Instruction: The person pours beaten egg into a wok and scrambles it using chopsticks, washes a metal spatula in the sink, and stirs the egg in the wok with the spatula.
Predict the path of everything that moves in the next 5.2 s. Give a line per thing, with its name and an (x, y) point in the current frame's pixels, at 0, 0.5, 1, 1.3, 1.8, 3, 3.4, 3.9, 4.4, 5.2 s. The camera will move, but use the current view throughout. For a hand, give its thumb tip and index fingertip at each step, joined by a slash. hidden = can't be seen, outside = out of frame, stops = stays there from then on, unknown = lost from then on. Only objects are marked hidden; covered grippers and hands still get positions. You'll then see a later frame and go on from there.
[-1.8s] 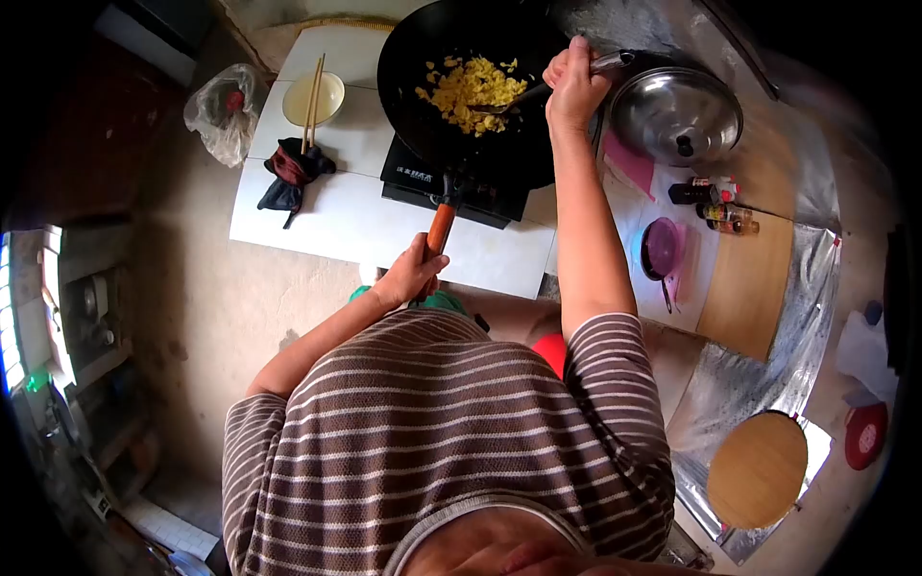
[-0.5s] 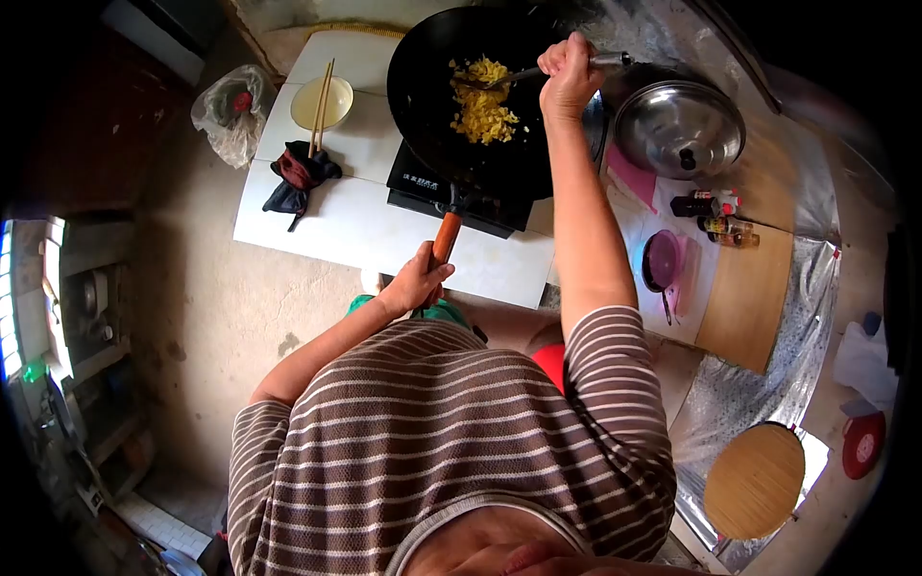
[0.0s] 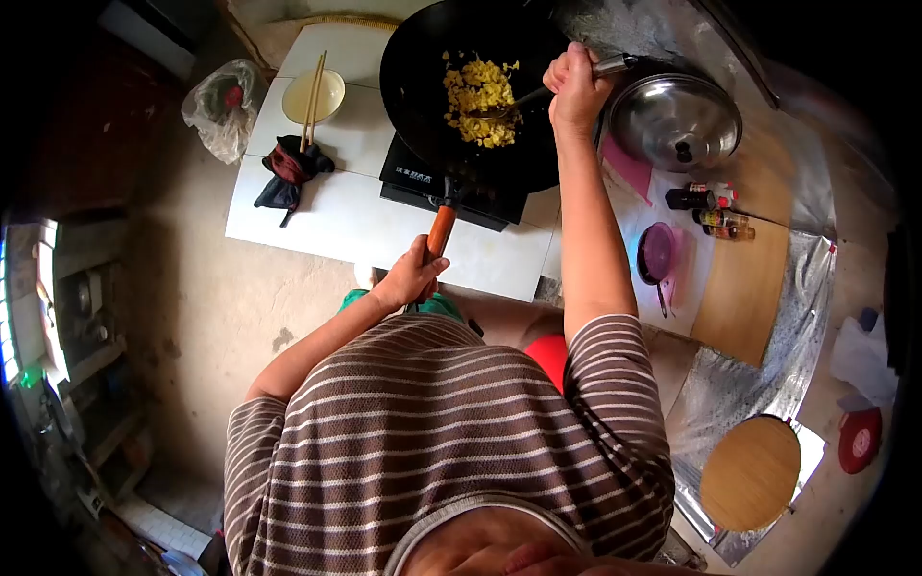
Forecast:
metal spatula: (545, 91) (538, 93) (570, 102) (556, 82) (548, 88) (547, 65) (545, 87) (533, 66) (544, 87) (553, 67)
right hand: (570, 43)/(574, 72) (571, 40)/(574, 72) (601, 54)/(605, 88) (585, 41)/(587, 71) (582, 44)/(584, 76) (592, 28)/(583, 62) (576, 41)/(581, 77) (578, 30)/(577, 63) (587, 35)/(590, 69) (565, 36)/(578, 61)

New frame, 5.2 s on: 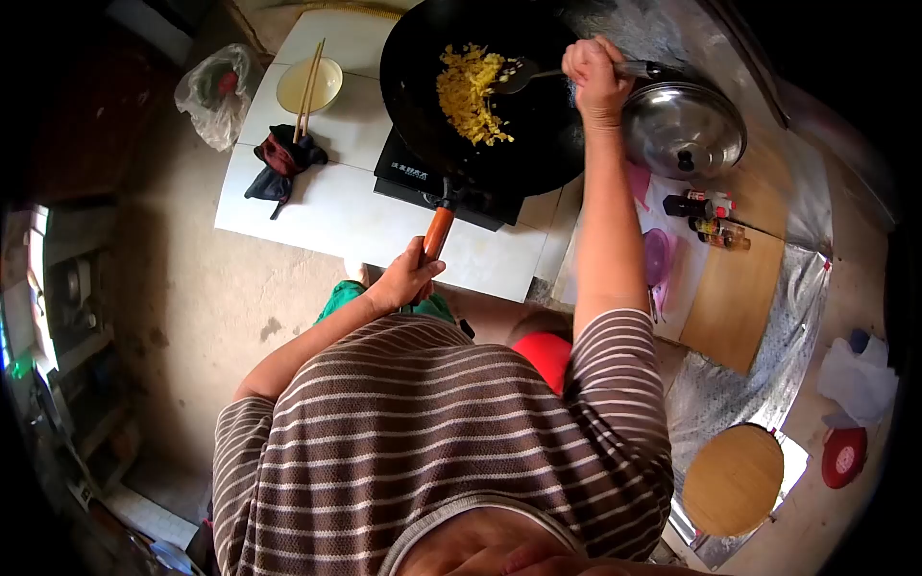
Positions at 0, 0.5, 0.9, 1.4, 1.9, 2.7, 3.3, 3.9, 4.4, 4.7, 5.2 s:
metal spatula: (568, 72) (540, 41) (533, 83) (548, 112) (616, 136) (576, 92) (566, 80) (585, 97) (577, 102) (576, 105) (594, 104)
left hand: (442, 262)/(432, 251) (441, 261)/(430, 253) (437, 260)/(426, 252) (418, 250)/(407, 237) stops
right hand: (584, 41)/(594, 68) (575, 16)/(576, 40) (587, 50)/(572, 79) (596, 69)/(585, 100) (654, 90)/(645, 122) (607, 55)/(610, 87) (599, 41)/(597, 64) (608, 49)/(611, 81) (607, 56)/(607, 89) (601, 63)/(605, 93) (629, 64)/(626, 97)

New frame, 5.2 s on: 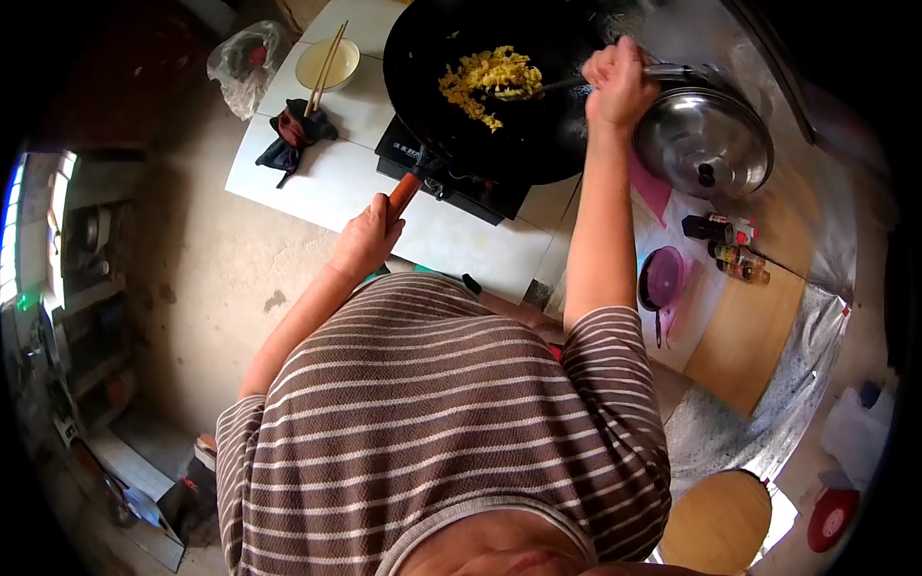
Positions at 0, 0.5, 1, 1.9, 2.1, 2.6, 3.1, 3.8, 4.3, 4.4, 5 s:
metal spatula: (582, 81) (552, 56) (578, 69) (550, 39) (530, 57) (548, 70) (559, 80) (565, 77) (542, 42) (543, 46) (568, 71)
right hand: (621, 38)/(617, 73) (592, 18)/(594, 53) (594, 25)/(602, 60) (592, 6)/(582, 29) (566, 14)/(555, 40) (582, 24)/(576, 57) (588, 30)/(583, 60) (627, 43)/(606, 71) (584, 10)/(586, 42) (579, 10)/(584, 45) (592, 29)/(599, 64)

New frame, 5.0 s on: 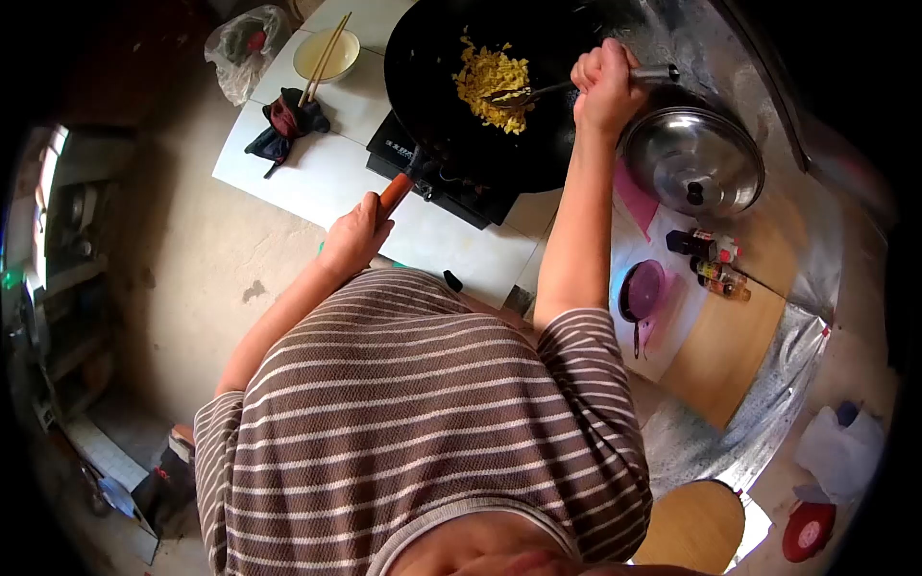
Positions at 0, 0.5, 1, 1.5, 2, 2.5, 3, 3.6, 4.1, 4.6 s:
metal spatula: (573, 85) (577, 85) (556, 77) (574, 87) (549, 61) (560, 82) (580, 69) (551, 32) (535, 73) (571, 90)
right hand: (603, 45)/(605, 80) (603, 39)/(608, 71) (605, 35)/(589, 60) (622, 44)/(606, 74) (600, 29)/(584, 57) (599, 41)/(594, 70) (599, 41)/(610, 70) (595, 5)/(590, 28) (587, 31)/(575, 57) (620, 49)/(612, 87)

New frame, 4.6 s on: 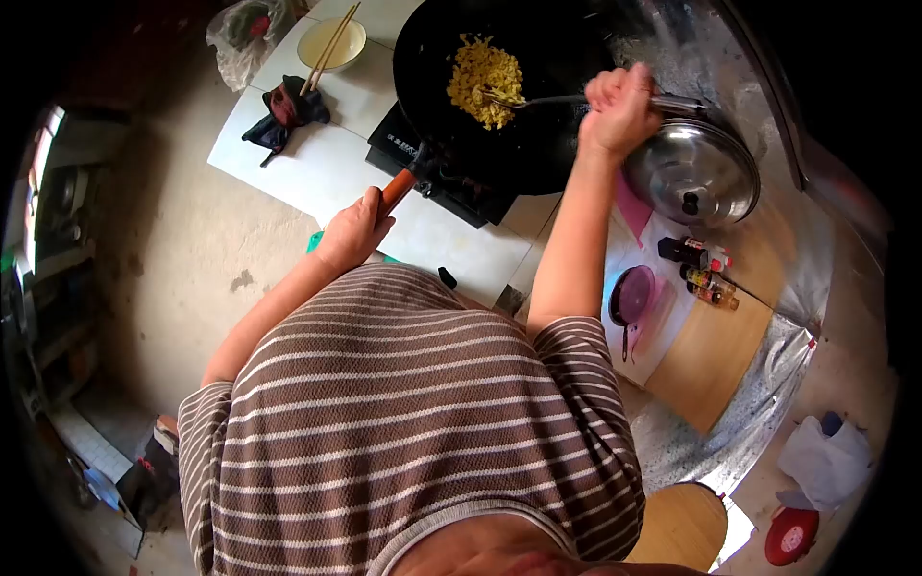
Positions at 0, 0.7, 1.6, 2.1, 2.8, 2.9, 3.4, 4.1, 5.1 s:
metal spatula: (585, 99) (570, 67) (573, 75) (575, 92) (581, 96) (565, 88) (608, 94) (571, 37) (576, 97)
right hand: (637, 63)/(625, 100) (633, 50)/(610, 70) (608, 39)/(607, 76) (614, 51)/(606, 84) (635, 60)/(612, 87) (627, 54)/(604, 77) (641, 58)/(639, 82) (601, 14)/(601, 39) (627, 69)/(611, 96)

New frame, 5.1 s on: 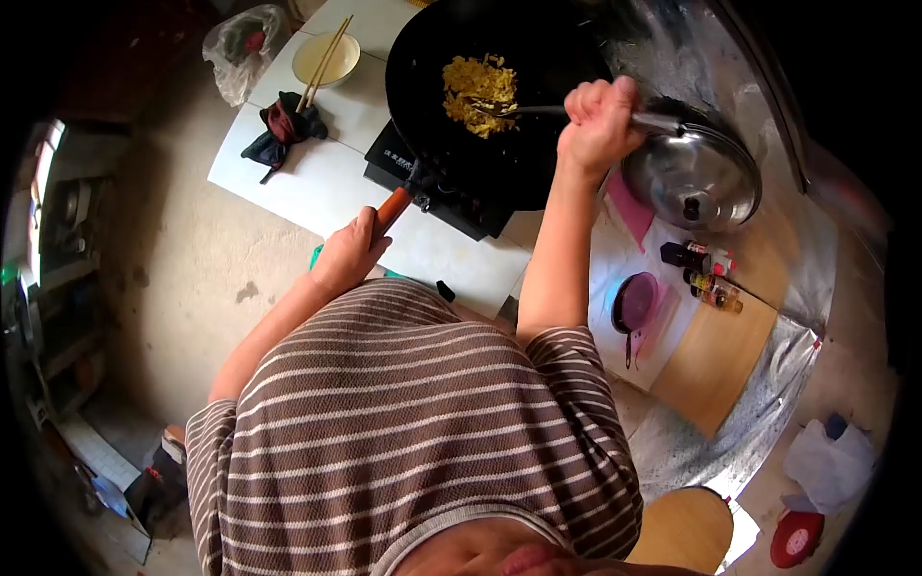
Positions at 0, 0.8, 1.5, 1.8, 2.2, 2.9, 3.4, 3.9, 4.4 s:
metal spatula: (568, 111) (553, 88) (567, 102) (553, 98) (583, 131) (559, 97) (594, 124) (557, 83) (569, 108)
right hand: (620, 80)/(604, 109) (602, 56)/(589, 80) (617, 68)/(605, 94) (606, 56)/(598, 95) (640, 76)/(625, 111) (603, 61)/(594, 90) (629, 78)/(624, 108) (601, 49)/(595, 82) (619, 72)/(608, 100)

